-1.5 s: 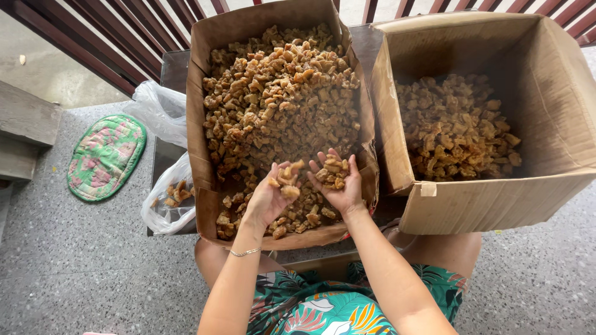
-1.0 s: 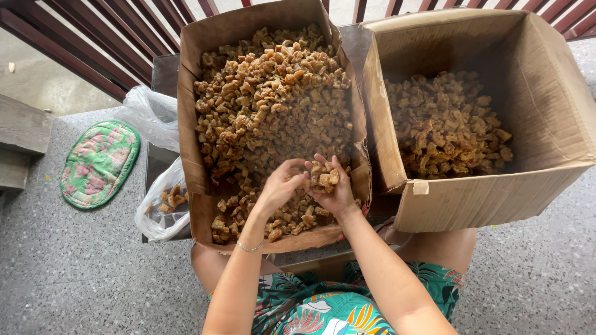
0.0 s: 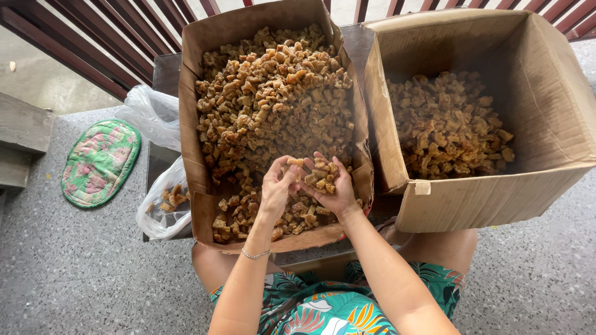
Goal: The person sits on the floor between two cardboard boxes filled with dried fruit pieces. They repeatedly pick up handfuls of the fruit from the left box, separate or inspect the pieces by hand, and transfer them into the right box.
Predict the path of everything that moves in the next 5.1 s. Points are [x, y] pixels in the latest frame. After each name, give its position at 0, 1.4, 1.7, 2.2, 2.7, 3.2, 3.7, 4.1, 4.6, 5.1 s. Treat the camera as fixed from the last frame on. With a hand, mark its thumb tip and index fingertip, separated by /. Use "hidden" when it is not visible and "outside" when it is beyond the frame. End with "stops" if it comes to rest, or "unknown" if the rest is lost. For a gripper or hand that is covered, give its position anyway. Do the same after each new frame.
handful of dried fruit pieces: [321, 175] [455, 129] hidden hidden hidden hidden hidden hidden hidden hidden
handful of dried fruit pieces: hidden hidden hidden [284, 194] [297, 183] [298, 184] [304, 186] [315, 171] [305, 183] [302, 178]
left hand: [295, 167]/[296, 160] [237, 222]/[227, 188] [240, 228]/[230, 193] [274, 213]/[266, 187] [292, 187]/[294, 169] [291, 178]/[293, 171] [308, 187]/[308, 181] [328, 199]/[327, 173] [303, 179]/[301, 169] [289, 171]/[301, 174]
right hand: [336, 160]/[317, 154] [469, 97]/[484, 81] [340, 186]/[331, 158] [299, 189]/[296, 185] [306, 174]/[298, 167] [306, 176]/[304, 167] [314, 172]/[305, 167] [321, 169]/[311, 162] [312, 172]/[303, 168] [320, 165]/[302, 166]

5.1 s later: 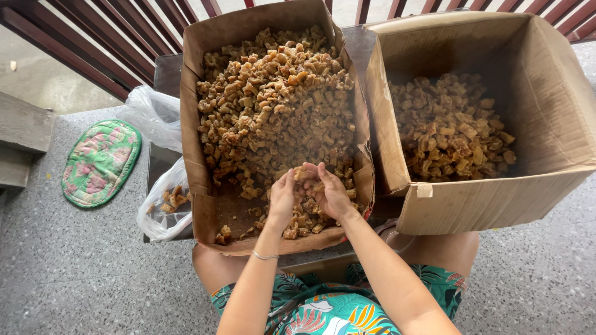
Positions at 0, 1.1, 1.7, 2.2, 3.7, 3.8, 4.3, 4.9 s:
handful of dried fruit pieces: [304, 179] [308, 186] [321, 177] [325, 182] [326, 179] [329, 177] [494, 111] hidden
left hand: [292, 172]/[303, 175] [305, 185]/[303, 169] [288, 164]/[300, 165] [291, 172]/[296, 158] [281, 175]/[278, 161] [273, 180]/[269, 169] [310, 213]/[295, 187] [284, 176]/[291, 184]
right hand: [323, 166]/[305, 167] [313, 174]/[304, 171] [331, 166]/[321, 161] [338, 159]/[323, 164] [334, 160]/[320, 164] [334, 157]/[324, 166] [478, 105]/[506, 96] [319, 154]/[307, 158]

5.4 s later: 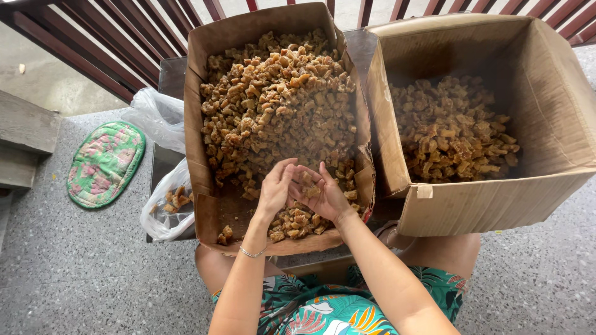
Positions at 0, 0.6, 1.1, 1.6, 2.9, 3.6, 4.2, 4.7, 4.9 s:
handful of dried fruit pieces: [310, 187] [313, 186] [344, 175] [333, 177] [319, 184] [448, 99] hidden hidden hidden
left hand: [291, 166]/[296, 161] [304, 187]/[308, 170] [331, 219]/[331, 203] [288, 183]/[293, 184] [309, 172]/[315, 159] [299, 232]/[281, 201] [309, 221]/[309, 204] [297, 169]/[304, 171] [295, 163]/[297, 163]
right hand: [325, 164]/[299, 169] [330, 164]/[307, 167] [357, 159]/[346, 155] [348, 157]/[334, 155] [330, 161]/[311, 164] [459, 86]/[455, 85] [335, 139]/[332, 133] [322, 163]/[302, 166] [324, 160]/[301, 162]

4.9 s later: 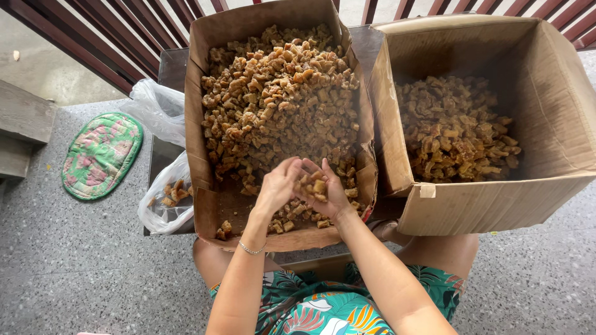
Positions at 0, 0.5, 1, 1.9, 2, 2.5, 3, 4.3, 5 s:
handful of dried fruit pieces: [312, 186] [313, 185] [316, 183] [316, 177] [315, 177] [324, 179] [329, 179] [320, 182] hidden
left hand: [297, 161]/[298, 161] [268, 160]/[282, 153] [296, 182]/[298, 172] [298, 170]/[295, 156] [304, 176]/[307, 157] [278, 181]/[281, 168] [246, 220]/[244, 213] [268, 168]/[265, 153] [294, 186]/[287, 164]
right hand: [326, 158]/[303, 160] [334, 157]/[303, 158] [336, 157]/[304, 159] [346, 156]/[310, 154] [345, 156]/[309, 154] [339, 158]/[320, 158] [342, 161]/[326, 161] [325, 165]/[312, 164] [457, 115]/[488, 94]

